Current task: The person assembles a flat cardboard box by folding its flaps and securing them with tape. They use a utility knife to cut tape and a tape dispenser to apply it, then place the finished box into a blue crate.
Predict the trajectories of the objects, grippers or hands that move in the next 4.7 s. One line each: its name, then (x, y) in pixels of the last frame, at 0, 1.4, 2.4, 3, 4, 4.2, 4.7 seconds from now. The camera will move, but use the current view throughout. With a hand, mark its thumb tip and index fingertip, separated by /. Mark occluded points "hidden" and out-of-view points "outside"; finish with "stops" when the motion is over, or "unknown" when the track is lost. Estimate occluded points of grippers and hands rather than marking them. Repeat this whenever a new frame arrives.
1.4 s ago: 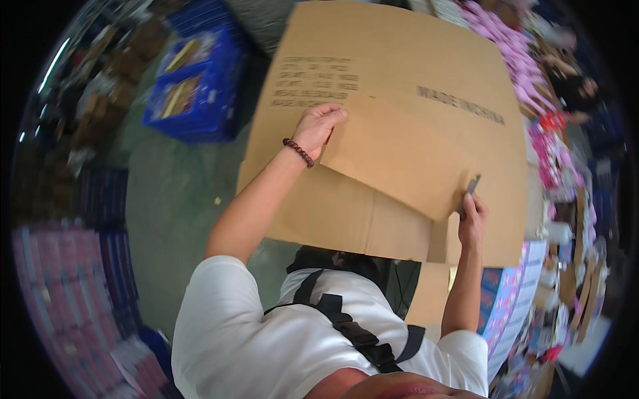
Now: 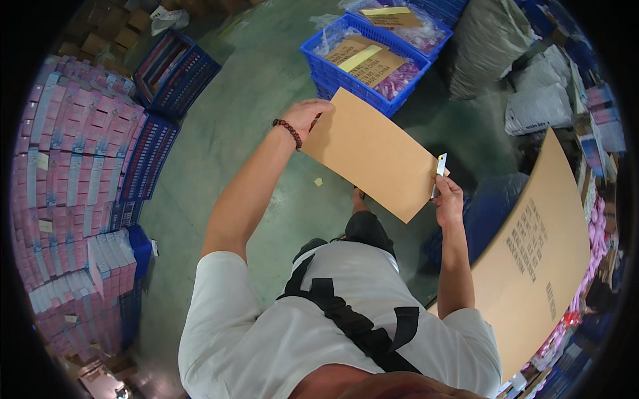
small brown cardboard sheet: (371, 155) (350, 99) (350, 97) (352, 100) (345, 93) stops
metal utility knife blade: (439, 174) (391, 109) (391, 108) (404, 106) (379, 85) (350, 72) (343, 73)
left hand: (331, 106)/(332, 106) (332, 77)/(330, 80) (332, 72)/(328, 77) (329, 74)/(327, 79) (326, 70)/(323, 73) stops
right hand: (438, 177)/(433, 177) (390, 107)/(389, 113) (390, 106)/(388, 111) (403, 104)/(401, 109) (378, 81)/(377, 83) (349, 72)/(349, 74) (340, 71)/(341, 71)

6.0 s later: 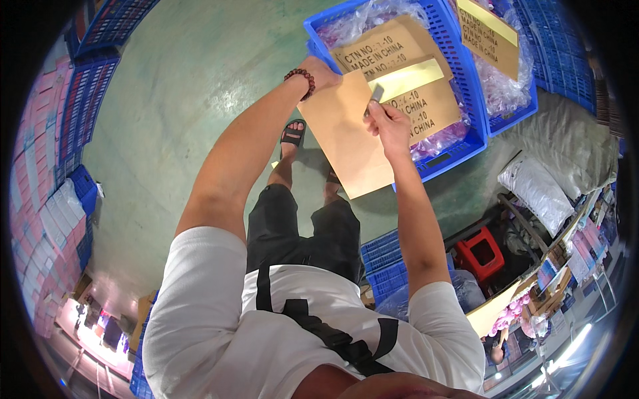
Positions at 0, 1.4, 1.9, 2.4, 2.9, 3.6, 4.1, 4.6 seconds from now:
metal utility knife blade: (373, 100) (347, 87) (357, 88) (349, 85) (350, 83) (349, 83) (347, 82) (349, 88)
right hand: (372, 104)/(367, 109) (351, 91)/(356, 94) (358, 84)/(354, 84) (350, 89)/(357, 92) (351, 89)/(357, 94) (351, 90)/(357, 95) (351, 90)/(355, 96) (355, 98)/(356, 101)

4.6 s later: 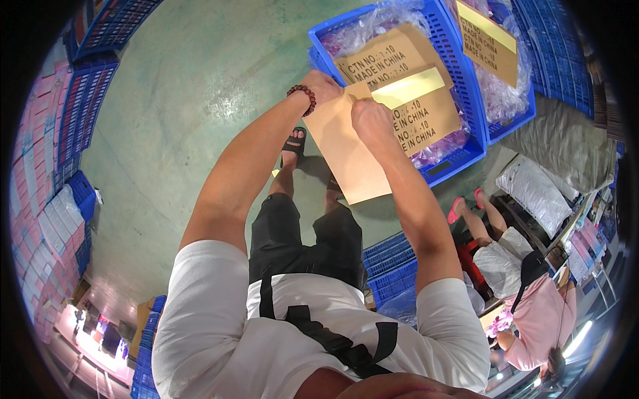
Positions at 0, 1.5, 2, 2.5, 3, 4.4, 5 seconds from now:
metal utility knife blade: (352, 99) (366, 120) (387, 139) (407, 158) (385, 148) (377, 147) (387, 173)
left hand: (339, 90)/(336, 94) (346, 86)/(335, 87) (347, 86)/(333, 87) (346, 85)/(330, 87) (339, 80)/(326, 83) (338, 77)/(327, 80) (336, 77)/(323, 79)
right hand: (359, 109)/(360, 112) (370, 132)/(371, 133) (384, 162)/(385, 164) (408, 160)/(408, 160) (388, 156)/(390, 158) (382, 160)/(382, 163) (392, 185)/(392, 188)

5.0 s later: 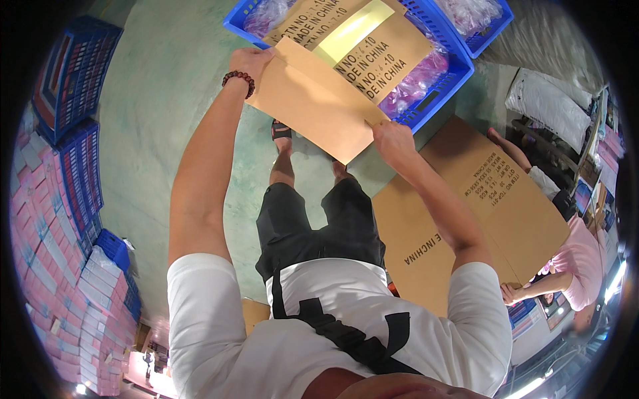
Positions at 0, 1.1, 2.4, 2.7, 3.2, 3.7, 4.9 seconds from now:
small brown cardboard sheet: (313, 104) (310, 102) (307, 104) (306, 106) (305, 103) (286, 160) (362, 315)
metal utility knife blade: (369, 125) (377, 129) (372, 127) (367, 119) (359, 105) (446, 191) hidden
large flattened cardboard box: (465, 219) (465, 219) (465, 219) (465, 219) (465, 219) (465, 219) (439, 251)
narrow cardboard strip: hidden hidden hidden hidden (320, 71) (452, 145) (456, 324)
left hand: (274, 51)/(266, 58) (267, 49)/(258, 56) (265, 48)/(255, 56) (265, 48)/(255, 55) (263, 49)/(253, 58) (290, 83)/(283, 85) (417, 303)/(411, 297)
right hand: (379, 136)/(381, 138) (380, 131)/(384, 131) (381, 136)/(384, 138) (384, 146)/(385, 145) (363, 112)/(366, 113) (449, 192)/(447, 187) (432, 328)/(430, 326)

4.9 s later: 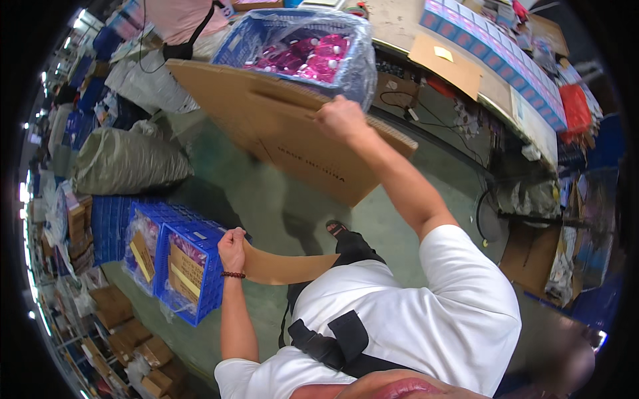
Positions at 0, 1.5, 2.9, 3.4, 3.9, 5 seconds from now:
small brown cardboard sheet: (286, 268) (351, 369) (246, 260) (225, 275) (267, 296) (305, 323)
large flattened cardboard box: (292, 130) (400, 258) (170, 185) (153, 215) (165, 263) (189, 308)
narrow cardboard strip: (285, 97) (463, 318) hidden hidden hidden (85, 304)
left hand: (240, 227)/(244, 232) (360, 346)/(352, 346) (212, 288)/(224, 269) (197, 309)/(202, 290) (234, 324)/(237, 304) (292, 354)/(299, 344)
right hand: (320, 121)/(326, 120) (517, 308)/(519, 305) unknown

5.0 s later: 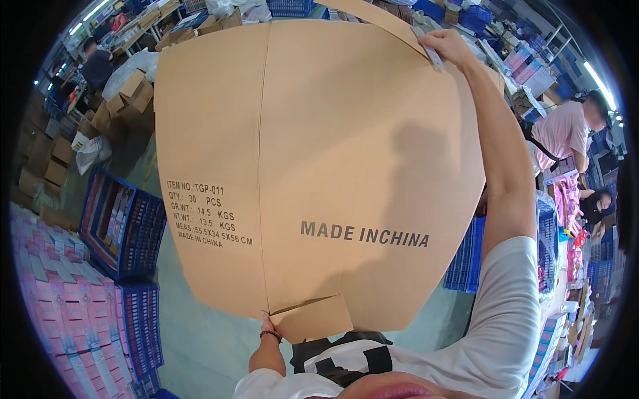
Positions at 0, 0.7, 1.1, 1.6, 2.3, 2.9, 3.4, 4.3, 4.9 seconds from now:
small brown cardboard sheet: (313, 319) (309, 318) (312, 306) (326, 288) (316, 290) (336, 325) (364, 282) (241, 250) (277, 206)
metal utility knife blade: (433, 56) (421, 63) (420, 61) (453, 184) (425, 297) (396, 303) (404, 270) (370, 250) (351, 210)
large flattened cardboard box: (318, 180) (318, 182) (315, 185) (323, 178) (345, 163) (343, 160) (343, 160) (323, 151) (322, 144)
narrow cardboard strip: (377, 16) (376, 27) (393, 35) (436, 133) (417, 266) (376, 274) (373, 234) (358, 216) (332, 184)
left hand: (261, 311)/(274, 313) (260, 310)/(272, 312) (265, 303)/(275, 306) (282, 269)/(290, 275) (317, 243)/(308, 241) (359, 268)/(360, 273) (353, 218)/(347, 225) (235, 201)/(229, 204) (267, 153)/(261, 162)
right hand: (421, 37)/(423, 45) (412, 49)/(414, 55) (412, 51)/(414, 56) (453, 170)/(449, 175) (426, 290)/(424, 294) (397, 296)/(394, 298) (400, 263)/(399, 267) (369, 243)/(368, 250) (349, 202)/(349, 211)

